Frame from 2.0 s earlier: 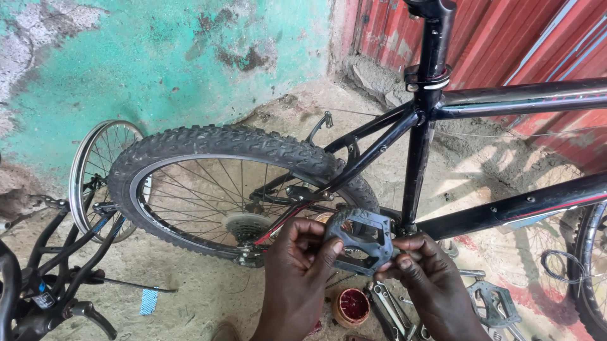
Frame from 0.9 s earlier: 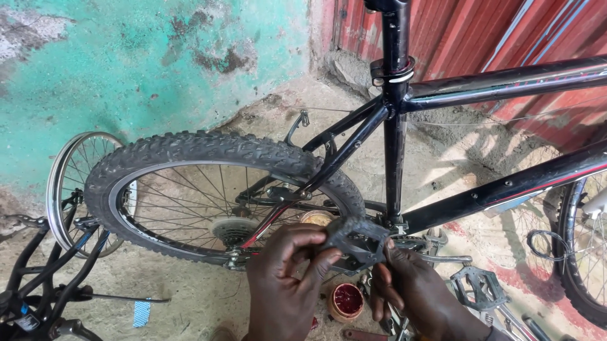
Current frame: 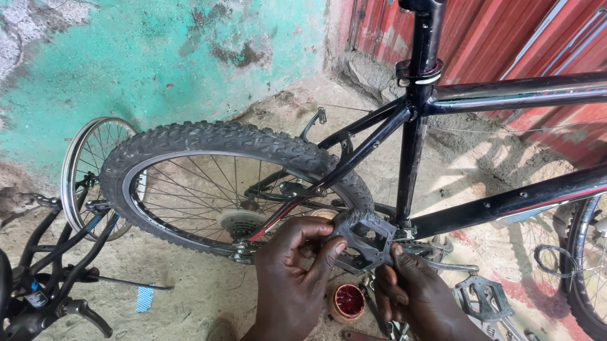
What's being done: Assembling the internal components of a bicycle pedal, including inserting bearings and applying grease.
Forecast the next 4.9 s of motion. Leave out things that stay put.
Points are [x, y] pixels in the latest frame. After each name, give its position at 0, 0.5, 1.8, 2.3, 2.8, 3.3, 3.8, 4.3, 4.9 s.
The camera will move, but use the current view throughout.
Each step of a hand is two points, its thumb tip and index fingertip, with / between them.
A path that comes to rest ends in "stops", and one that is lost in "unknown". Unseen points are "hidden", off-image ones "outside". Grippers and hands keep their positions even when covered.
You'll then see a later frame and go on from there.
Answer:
left hand: [341, 241]/[334, 232] [349, 243]/[337, 232] [350, 244]/[338, 231] [332, 234]/[340, 226] [332, 232]/[330, 230] [331, 233]/[334, 227] [344, 243]/[330, 226] [336, 238]/[324, 221] [343, 242]/[334, 225]
right hand: [394, 245]/[391, 284] [385, 258]/[380, 248] [380, 263]/[379, 256] [382, 261]/[381, 248] [380, 259]/[377, 249] [378, 262]/[378, 247] [379, 260]/[377, 251] [389, 252]/[381, 251] [392, 244]/[378, 277]

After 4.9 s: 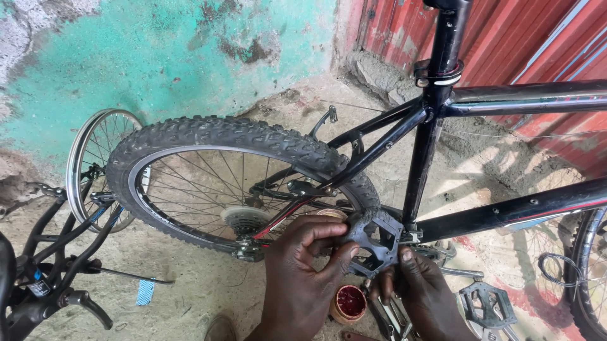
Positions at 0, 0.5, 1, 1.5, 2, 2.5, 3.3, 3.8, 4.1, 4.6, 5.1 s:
dark grey bicycle pedal: [373, 242] [371, 240] [368, 235] [371, 241] [377, 243] [377, 261] [377, 249] [382, 246] [381, 245] [377, 240] [380, 240]
left hand: [355, 245]/[347, 227] [349, 242]/[348, 231] [330, 233]/[334, 230] [334, 236]/[336, 229] [341, 241]/[346, 232] [370, 259]/[372, 251] [350, 255]/[354, 248] [350, 247]/[354, 235] [349, 245]/[353, 235] [343, 237]/[347, 229] [345, 237]/[346, 226]
right hand: [402, 248]/[386, 281] [391, 260]/[389, 246] [413, 255]/[408, 238] [427, 255]/[421, 247] [417, 253]/[406, 259] [381, 267]/[368, 248] [401, 254]/[395, 248] [423, 245]/[419, 259] [423, 244]/[425, 267] [419, 252]/[413, 257] [430, 241]/[425, 270]

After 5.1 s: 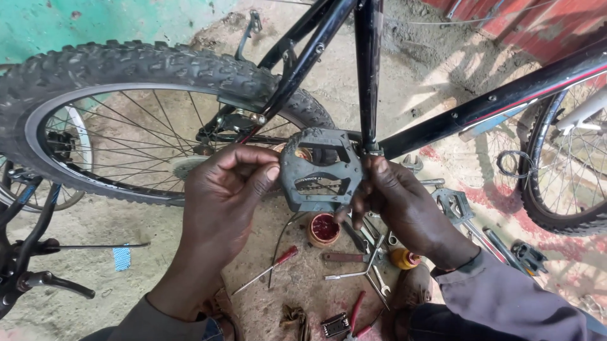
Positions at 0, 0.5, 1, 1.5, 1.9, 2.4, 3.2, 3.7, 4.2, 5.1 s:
dark grey bicycle pedal: [320, 170] [370, 165] [379, 158] [434, 156] [455, 123] [411, 150] [394, 163] [377, 166] stops
Y-shaped socket wrench: [366, 273] [366, 273] [366, 273] [324, 259] [289, 264] [243, 219] [228, 218] [216, 210] [211, 212] [206, 213]
left hand: [280, 174]/[277, 162] [353, 261]/[367, 254] [359, 300]/[358, 291] [334, 266]/[328, 268] [307, 239]/[329, 251] [274, 196]/[284, 215] [262, 192]/[275, 206] [257, 188]/[252, 208] [252, 186]/[237, 217] [249, 184]/[227, 218]
right hand: [375, 161]/[373, 193] [430, 132]/[411, 177] [424, 129]/[410, 167] [506, 120]/[476, 168] [530, 97]/[514, 128] [460, 123]/[432, 133] [466, 141]/[450, 167] [435, 152]/[416, 165] [423, 149]/[400, 135] [422, 161]/[415, 148]

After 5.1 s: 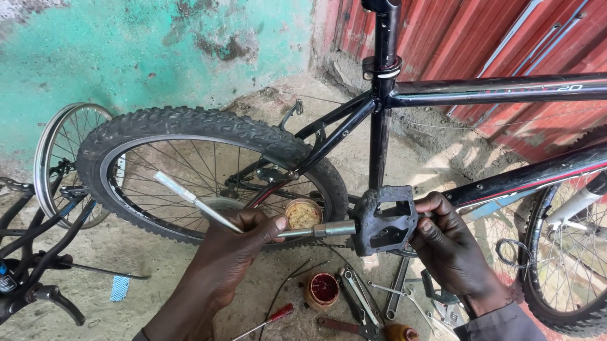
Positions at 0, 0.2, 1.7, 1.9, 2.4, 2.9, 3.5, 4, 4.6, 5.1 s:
dark grey bicycle pedal: [384, 220] [385, 220] [361, 229] [358, 230] [356, 226] [358, 223] [347, 234] [341, 244] [327, 243] [336, 232]
Y-shaped socket wrench: [252, 236] [252, 236] [252, 248] [260, 257] [280, 265] [281, 266] [292, 272] [304, 283] [303, 277] [308, 276]
left hand: [286, 220]/[267, 243] [284, 220]/[263, 242] [275, 209]/[264, 251] [287, 223]/[296, 231] [297, 231]/[320, 234] [291, 226]/[323, 231] [303, 235]/[326, 232] [314, 246]/[331, 248] [311, 242]/[323, 244] [311, 235]/[321, 236]
right hand: [422, 222]/[417, 212] [424, 222]/[420, 210] [384, 237]/[382, 223] [385, 235]/[382, 226] [385, 232]/[382, 222] [388, 228]/[384, 219] [392, 234]/[384, 224] [375, 247]/[369, 234] [341, 263]/[347, 250] [354, 255]/[364, 241]

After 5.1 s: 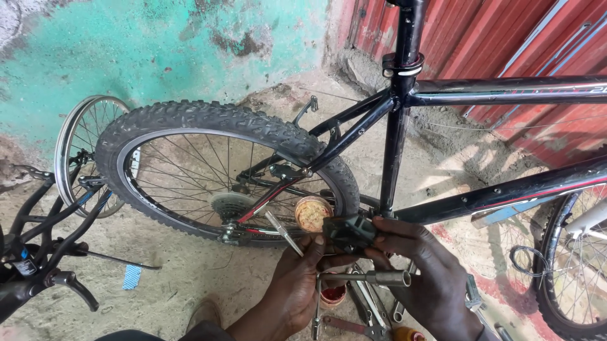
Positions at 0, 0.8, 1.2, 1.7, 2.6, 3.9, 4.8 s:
dark grey bicycle pedal: [349, 233] [399, 214] [398, 213] [400, 211] [395, 211] stops
Y-shaped socket wrench: [319, 276] [313, 285] [282, 280] [200, 217] [195, 164] [327, 131] [347, 136]
left hand: [323, 235]/[333, 236] [334, 268]/[338, 275] [280, 245]/[295, 262] [211, 182]/[216, 194] [178, 130]/[185, 137] [334, 97]/[335, 99] [346, 90]/[343, 87]
right hand: [368, 257]/[379, 243] [424, 215]/[437, 202] [427, 214]/[439, 199] [427, 210]/[440, 196] [420, 209]/[432, 198] [417, 208]/[430, 195] [416, 209]/[427, 197]

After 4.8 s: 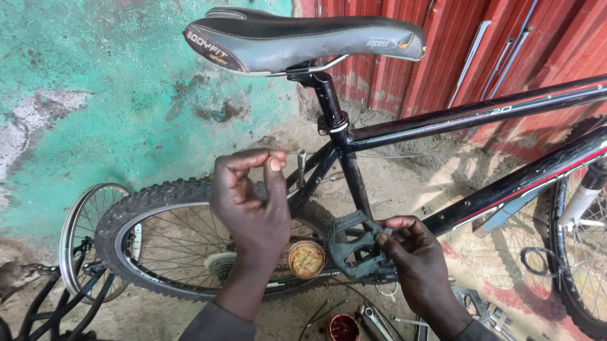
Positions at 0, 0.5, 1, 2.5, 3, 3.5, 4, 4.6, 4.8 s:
dark grey bicycle pedal: [359, 245] [340, 258] [333, 257] [326, 266] [354, 246] [348, 253] [307, 255] [312, 261] [314, 262]
left hand: [271, 160]/[265, 160] [303, 269]/[302, 269] [304, 264]/[299, 260] [310, 277]/[301, 257] [263, 318]/[269, 280] [292, 282]/[292, 267] [292, 264]/[281, 252] [287, 272]/[282, 256] [315, 275]/[296, 252]
right hand: [379, 238]/[385, 226] [362, 248]/[359, 241] [356, 248]/[357, 239] [352, 261]/[347, 254] [376, 247]/[371, 240] [369, 251]/[365, 243] [328, 272]/[330, 256] [330, 274]/[320, 257] [333, 276]/[322, 257]

